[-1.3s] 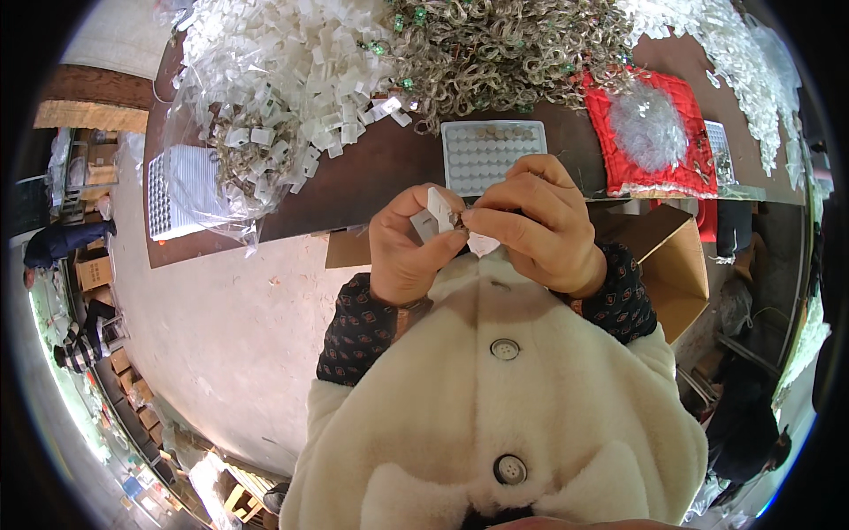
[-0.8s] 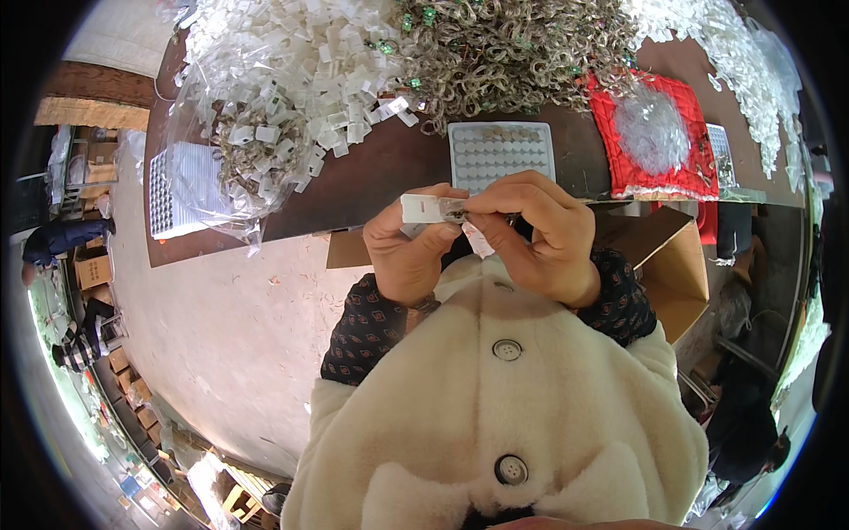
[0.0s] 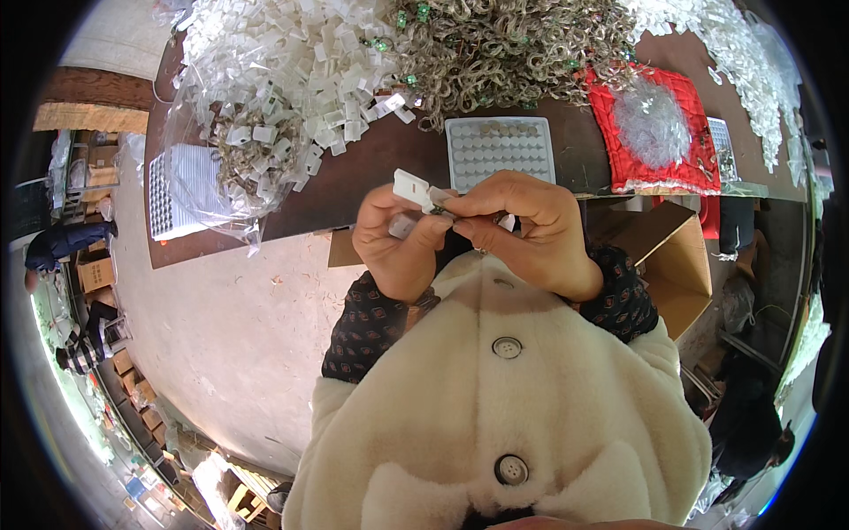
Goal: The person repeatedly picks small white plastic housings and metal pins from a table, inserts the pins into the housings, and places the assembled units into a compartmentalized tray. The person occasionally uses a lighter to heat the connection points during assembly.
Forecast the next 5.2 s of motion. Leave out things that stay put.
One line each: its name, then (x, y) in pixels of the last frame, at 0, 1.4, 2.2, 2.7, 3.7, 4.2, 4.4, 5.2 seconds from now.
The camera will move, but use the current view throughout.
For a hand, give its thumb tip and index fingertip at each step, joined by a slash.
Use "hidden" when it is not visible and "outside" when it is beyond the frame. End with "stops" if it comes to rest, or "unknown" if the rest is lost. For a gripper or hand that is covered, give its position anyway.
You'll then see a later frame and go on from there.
white hinged plastic battery housing: (423, 195) (441, 180) (460, 178) (463, 174) (460, 183) (472, 184) (472, 194) (483, 205)
coiled LED wire with green circuit board: (443, 212) (466, 236) (477, 235) (479, 239) (472, 242) (470, 246) (474, 249) (490, 245)
left hand: (437, 220)/(412, 188) (427, 196)/(439, 193) (441, 196)/(455, 186) (448, 193)/(457, 183) (443, 198)/(447, 185) (450, 201)/(459, 192) (447, 200)/(459, 192) (467, 201)/(475, 196)
right hand: (467, 224)/(453, 205) (535, 133)/(530, 121) (488, 202)/(476, 182) (481, 196)/(468, 184) (480, 192)/(475, 186) (485, 171)/(476, 159) (480, 187)/(475, 171) (512, 225)/(507, 203)

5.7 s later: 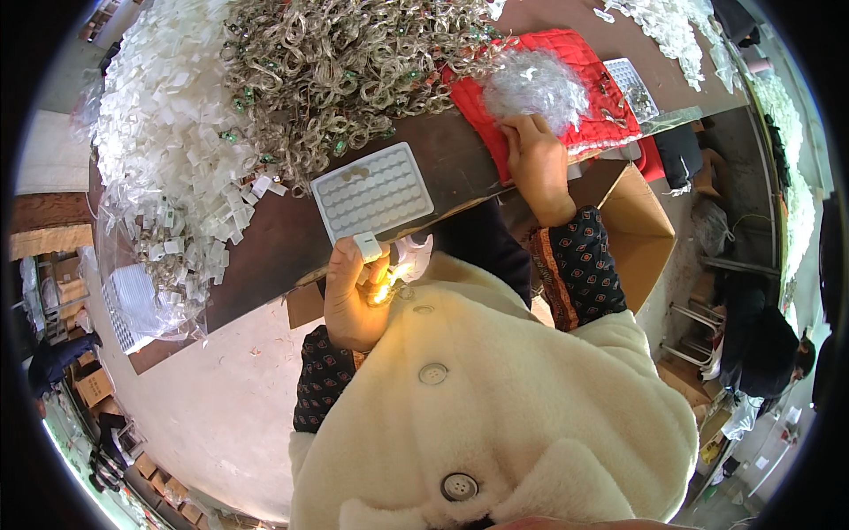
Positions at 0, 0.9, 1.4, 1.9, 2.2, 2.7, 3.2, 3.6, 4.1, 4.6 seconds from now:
white hinged plastic battery housing: (367, 246) (369, 248) (369, 251) (382, 253) (366, 261) (354, 259) (316, 260) (300, 265) (282, 270) (270, 275)
coiled LED wire with green circuit board: (386, 288) (394, 279) (389, 287) (392, 283) (382, 288) (370, 289) (339, 294) (315, 290) (322, 275) (295, 270)
coiled LED wire with green circuit board: hidden hidden hidden hidden hidden hidden hidden (244, 131) (237, 167) (224, 189)
left hand: (348, 247)/(369, 248) (349, 252)/(363, 240) (350, 257)/(360, 245) (361, 258)/(369, 245) (348, 262)/(354, 247) (342, 265)/(345, 250) (291, 259)/(309, 249) (279, 268)/(287, 269) (286, 247)/(291, 236) (272, 251)/(260, 239)
right hand: (510, 129)/(509, 122) (530, 115)/(525, 102) (441, 172)/(439, 162) (437, 215)/(429, 210) (378, 251)/(370, 238) (370, 255)/(365, 246) (320, 232)/(309, 222) (269, 173)/(261, 170) (232, 153)/(225, 140) (224, 163)/(209, 160)

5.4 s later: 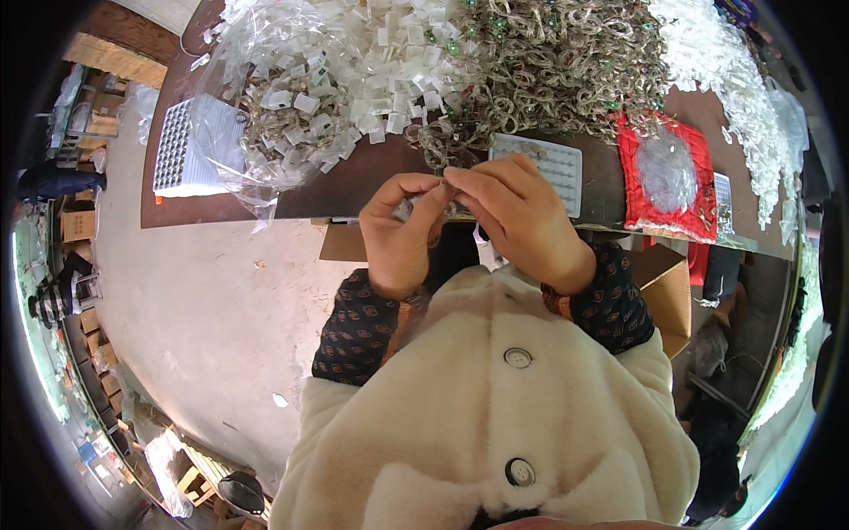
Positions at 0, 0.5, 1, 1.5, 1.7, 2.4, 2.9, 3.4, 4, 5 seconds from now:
white hinged plastic battery housing: (402, 209) (423, 211) (443, 214) (459, 217) (463, 217) (453, 223) (449, 225) (449, 224) stops
white hinged plastic battery housing: hidden hidden (485, 165) (507, 180) (499, 185) (480, 196) (475, 192) (475, 184) (469, 184) (479, 188)
coiled LED wire with green circuit board: (446, 189) (475, 180) (500, 186) (530, 198) (528, 200) (504, 224) (497, 233) (499, 243) (498, 250) (509, 237)
left hand: (437, 188)/(439, 182) (396, 131)/(380, 124) (471, 189)/(464, 181) (496, 210)/(498, 176) (496, 213)/(500, 189) (494, 218)/(486, 194) (489, 222)/(471, 203) (482, 210)/(464, 200) (470, 209)/(455, 198) (470, 209)/(466, 191)
right hand: (470, 200)/(450, 177) (490, 186)/(487, 170) (513, 193)/(508, 170) (543, 205)/(537, 184) (541, 204)/(537, 186) (522, 213)/(524, 201) (511, 227)/(508, 208) (507, 219)/(508, 193) (500, 219)/(507, 190) (521, 181)/(521, 169)

